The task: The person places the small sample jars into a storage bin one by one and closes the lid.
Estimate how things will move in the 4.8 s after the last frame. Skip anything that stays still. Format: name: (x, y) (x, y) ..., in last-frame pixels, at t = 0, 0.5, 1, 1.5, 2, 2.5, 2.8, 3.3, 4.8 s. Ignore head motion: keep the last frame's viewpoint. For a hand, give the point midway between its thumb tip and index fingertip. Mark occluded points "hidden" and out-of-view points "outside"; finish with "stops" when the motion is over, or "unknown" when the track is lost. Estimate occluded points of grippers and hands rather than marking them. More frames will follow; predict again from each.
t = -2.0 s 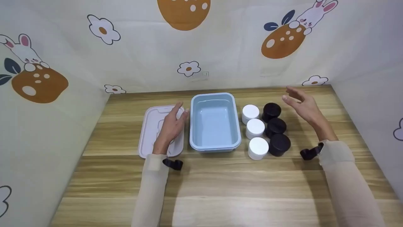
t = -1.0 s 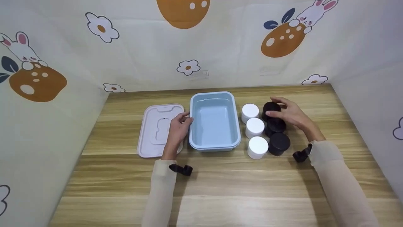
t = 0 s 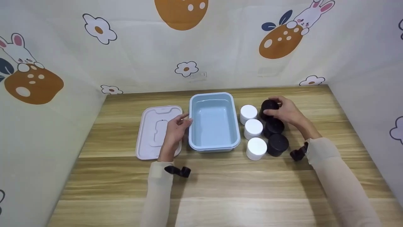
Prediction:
black sample jar: (269, 108) (268, 99) (259, 92) (237, 95) (217, 104) (208, 105) (205, 106) (205, 110) (206, 112)
right hand: (264, 106) (263, 96) (254, 90) (230, 94) (212, 105) (203, 106) (201, 106) (201, 110) (208, 98)

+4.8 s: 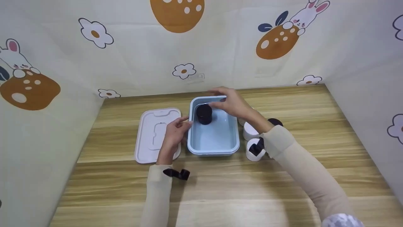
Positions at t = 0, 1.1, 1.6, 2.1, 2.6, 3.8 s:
right hand: (206, 100) (258, 96) (272, 104) (267, 115) (264, 121) (266, 120)

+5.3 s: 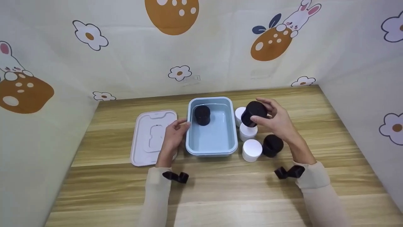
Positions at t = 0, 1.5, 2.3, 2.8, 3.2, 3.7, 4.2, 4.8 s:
black sample jar: (254, 114) (206, 118) (203, 128) stops
right hand: (252, 110) (201, 119) (199, 129) (199, 130) (198, 129) (201, 128) (210, 122) (239, 122)

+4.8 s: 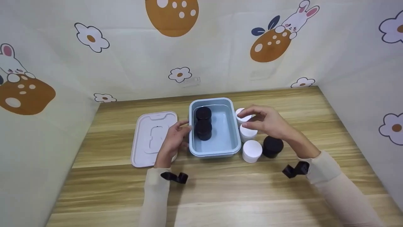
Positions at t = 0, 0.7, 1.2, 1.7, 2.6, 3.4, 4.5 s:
black sample jar: (273, 146) (273, 146) (273, 146) (271, 146) (271, 140) (266, 134) (239, 119)
right hand: (239, 123) (265, 133) (269, 138) (268, 145) (268, 141) (263, 134) (236, 117)

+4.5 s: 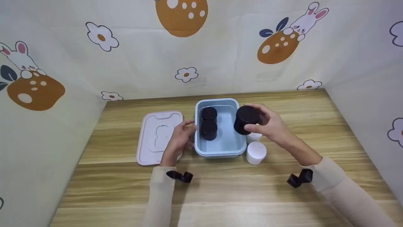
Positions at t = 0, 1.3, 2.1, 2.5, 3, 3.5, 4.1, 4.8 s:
black sample jar: (246, 120) (211, 139) (208, 143) stops
right hand: (242, 118) (208, 142) (207, 144) (218, 133) (246, 112) (246, 112) (242, 117) (247, 115)

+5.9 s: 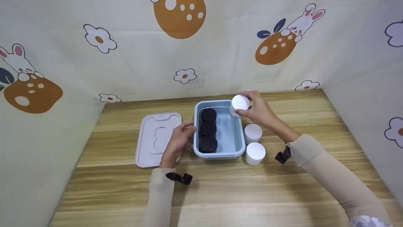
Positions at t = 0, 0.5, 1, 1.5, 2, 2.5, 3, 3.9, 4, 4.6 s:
white sample jar: (239, 105) (229, 108) (226, 112) (224, 114) stops
right hand: (236, 104) (224, 109) (221, 112) (221, 115) (222, 114) (227, 112) (241, 118) (256, 129) (255, 130) (252, 134)

